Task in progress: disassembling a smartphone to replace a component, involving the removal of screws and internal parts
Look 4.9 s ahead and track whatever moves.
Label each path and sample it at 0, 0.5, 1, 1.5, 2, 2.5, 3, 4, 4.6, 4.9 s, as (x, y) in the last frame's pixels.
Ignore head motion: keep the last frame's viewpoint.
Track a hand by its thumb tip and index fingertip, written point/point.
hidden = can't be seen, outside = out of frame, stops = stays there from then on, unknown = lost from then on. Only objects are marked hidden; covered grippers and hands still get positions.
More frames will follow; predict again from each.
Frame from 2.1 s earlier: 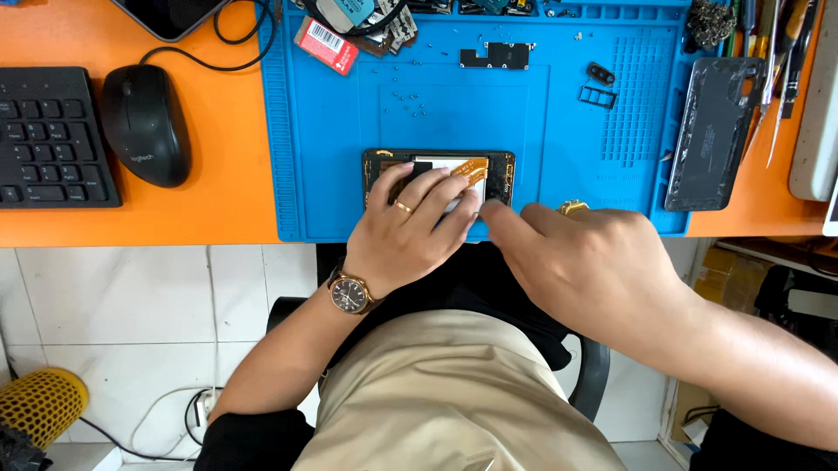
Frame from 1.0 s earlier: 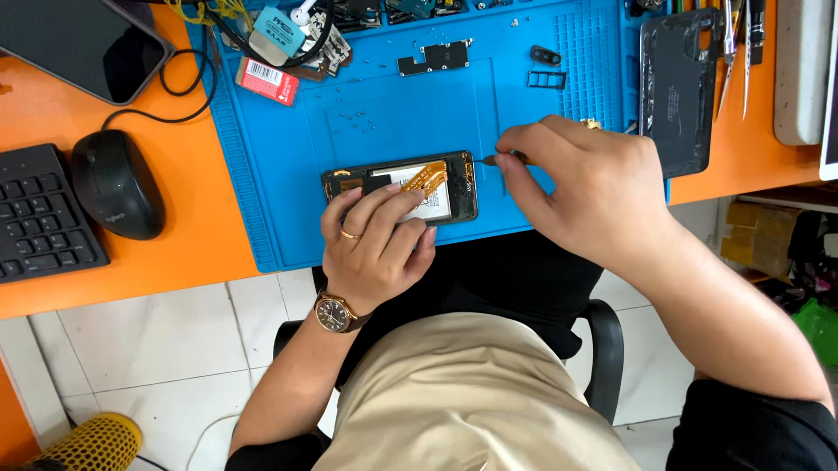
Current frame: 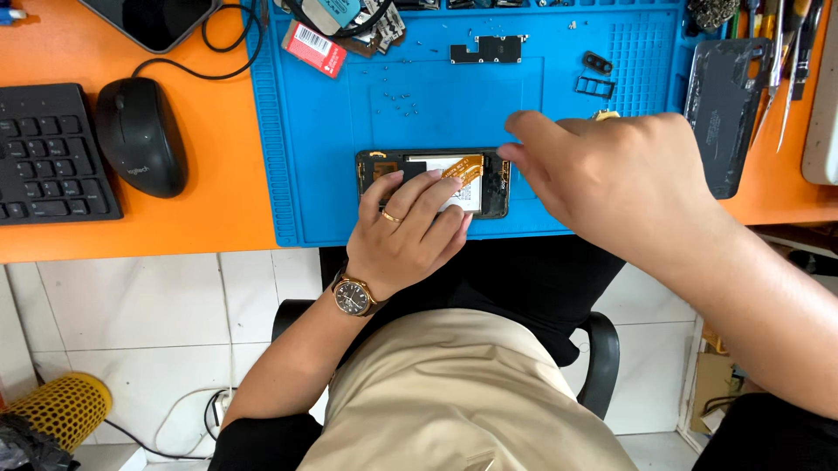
opened smartphone with orange flex cables: (436, 184) (434, 183) (435, 183) (435, 183) (447, 183) (457, 183) (443, 182) (457, 180) (407, 129) (450, 144)
yellow-handled screwdriver: (528, 154) (517, 152) (519, 153) (526, 157) (534, 163) (565, 194) (577, 177) outside (817, 96) (795, 99)
left hand: (468, 214)/(454, 210) (468, 215)/(455, 210) (470, 213)/(456, 211) (467, 214)/(454, 210) (469, 177)/(464, 177) (475, 173)/(471, 170) (427, 72)/(415, 71) (461, 182)/(444, 165) (399, 142)/(333, 96) (448, 167)/(391, 122)
right hand: (508, 148)/(542, 145) (529, 144)/(543, 160) (534, 144)/(543, 158) (551, 162)/(492, 137) (554, 168)/(545, 165) (562, 196)/(561, 191) (572, 175)/(575, 168) outside (812, 117)/(811, 92) (681, 137)/(788, 78)

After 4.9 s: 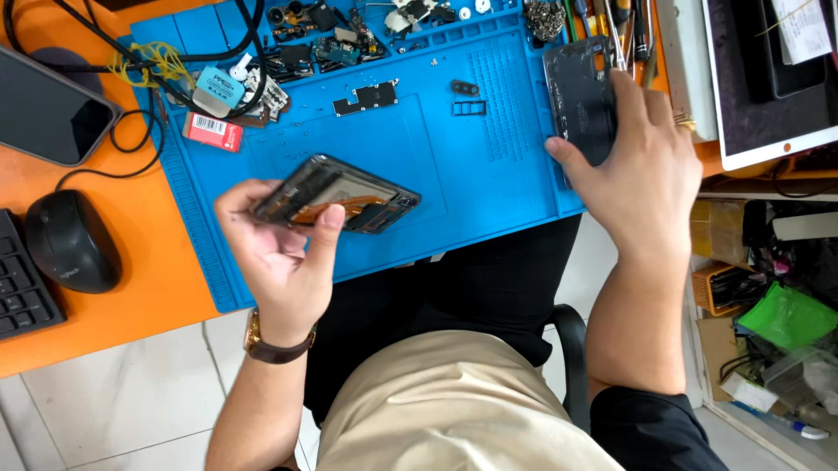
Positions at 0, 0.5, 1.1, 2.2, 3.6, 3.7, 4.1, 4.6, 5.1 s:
opened smartphone with orange flex cables: (337, 196) (333, 228) (322, 245) (322, 214) (350, 231) (345, 225) (358, 232) (348, 231) (342, 203)
black phone back cover: (581, 99) (642, 96) (726, 42) (717, 50) stops
left hand: (337, 217)/(276, 191) (334, 245)/(267, 237) (321, 268)/(251, 268) (299, 238)/(245, 219) (338, 305)/(264, 195) (292, 335)/(254, 185) (333, 268)/(322, 216) (342, 247)/(256, 187) (383, 202)/(320, 155)
right hand: (553, 141)/(618, 75) (678, 114)/(688, 62) (707, 60)/(732, 32) (425, 268)/(415, 269) (429, 239)/(425, 229) (426, 243)/(420, 234) (420, 228)/(444, 188) (420, 227)/(422, 221) (429, 233)/(418, 231)

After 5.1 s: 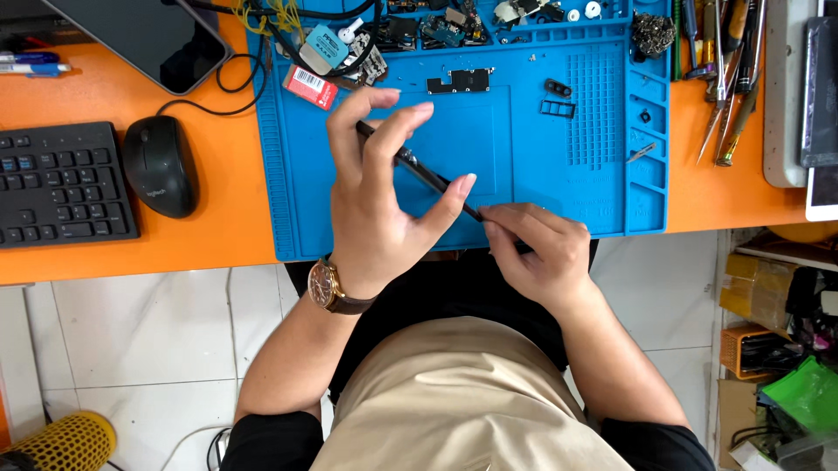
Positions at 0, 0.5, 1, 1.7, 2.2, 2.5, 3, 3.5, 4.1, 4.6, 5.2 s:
opened smartphone with orange flex cables: (422, 170) (434, 158) (439, 161) (448, 178) (468, 192) (468, 198) (480, 196) (479, 206) (493, 223) (486, 215) (490, 221)
left hand: (469, 173)/(425, 113) (486, 166)/(449, 102) (486, 168)/(452, 114) (490, 185)/(461, 155) (498, 234)/(504, 189) (498, 236)/(507, 196) (518, 228)/(470, 143) (489, 214)/(478, 172) (500, 228)/(502, 199) (508, 224)/(521, 187) (507, 255)/(501, 208)
right hand: (493, 220)/(482, 215) (493, 214)/(486, 214) (490, 216)/(490, 213) (495, 220)/(490, 222) (514, 216)/(516, 224) (521, 218)/(527, 227) (535, 216)/(532, 220) (539, 228)/(547, 221) (546, 242)/(538, 219) (554, 235)/(542, 203) (539, 228)/(518, 226)

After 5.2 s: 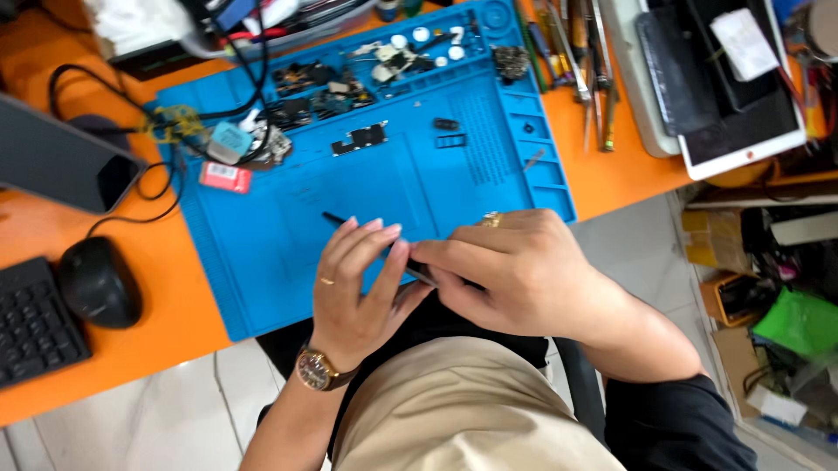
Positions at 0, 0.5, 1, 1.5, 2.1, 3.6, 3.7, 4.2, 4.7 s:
opened smartphone with orange flex cables: (399, 260) (401, 268) (402, 279) (402, 275) (399, 271) (374, 251) (375, 250) (323, 275) (307, 270)
black phone midframe: hidden hidden hidden hidden hidden hidden hidden (392, 208) (430, 210)
left hand: (433, 283)/(406, 247) (434, 293)/(413, 261) (434, 262)/(451, 286) (458, 266)/(460, 283) (441, 283)/(449, 272) (413, 278)/(342, 211) (412, 276)/(339, 210) (355, 315)/(263, 253) (314, 310)/(242, 262)
right hand: (434, 258)/(419, 260) (430, 264)/(420, 270) (412, 253)/(411, 260) (396, 247)/(396, 246) (352, 223)/(354, 221) (408, 274)/(400, 230) (409, 260)/(393, 228) (468, 222)/(450, 202) (511, 205)/(507, 182)

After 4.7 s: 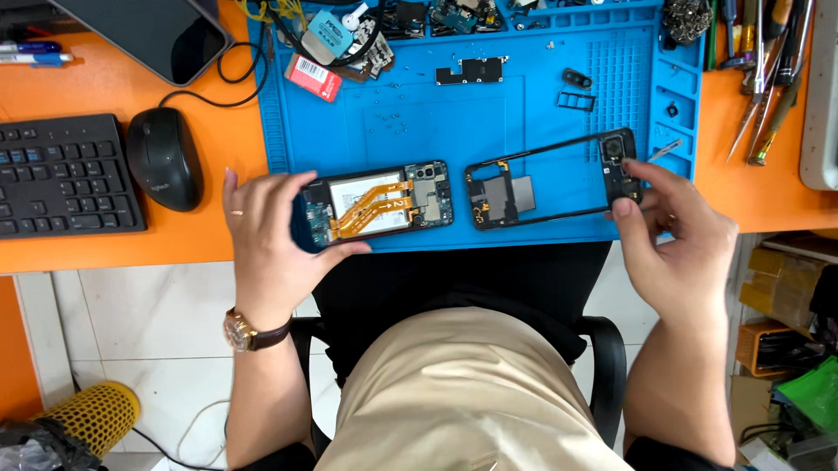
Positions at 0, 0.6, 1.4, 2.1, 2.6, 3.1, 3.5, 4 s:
opened smartphone with orange flex cables: (375, 204) (414, 200) (492, 140) (456, 183) (452, 202) stops
black phone midframe: (553, 179) (571, 191) stops
left hand: (372, 248)/(312, 177) (405, 236)/(353, 182) (399, 243)/(415, 166) (436, 208)/(421, 156) (423, 204)/(431, 168) (422, 202)/(435, 171) (426, 202)/(436, 172) (424, 207)/(439, 178)
right hand: (625, 196)/(629, 168) (587, 225)/(578, 221) (518, 176)/(493, 177) (486, 189)/(477, 160) (481, 206)/(472, 186) (486, 205)/(480, 207) (481, 191)/(487, 180) (472, 189)/(472, 187)

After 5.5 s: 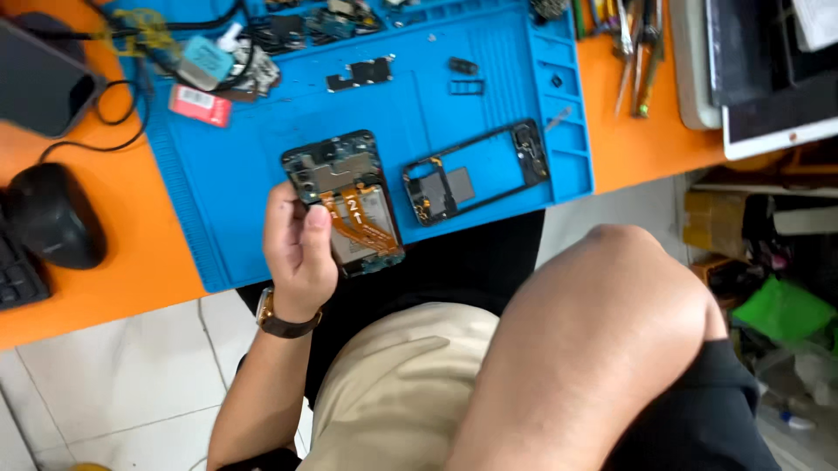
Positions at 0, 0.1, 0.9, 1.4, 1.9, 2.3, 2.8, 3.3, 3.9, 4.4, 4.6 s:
opened smartphone with orange flex cables: (344, 203) (344, 208) (357, 208) stops
left hand: (319, 211)/(322, 181) (314, 217)/(318, 187) (325, 210)/(335, 182) (330, 212)/(340, 188) (347, 209)/(340, 189) (348, 212)/(339, 193) (334, 204)/(337, 185) (333, 206)/(338, 188) (346, 209)/(340, 190) stops

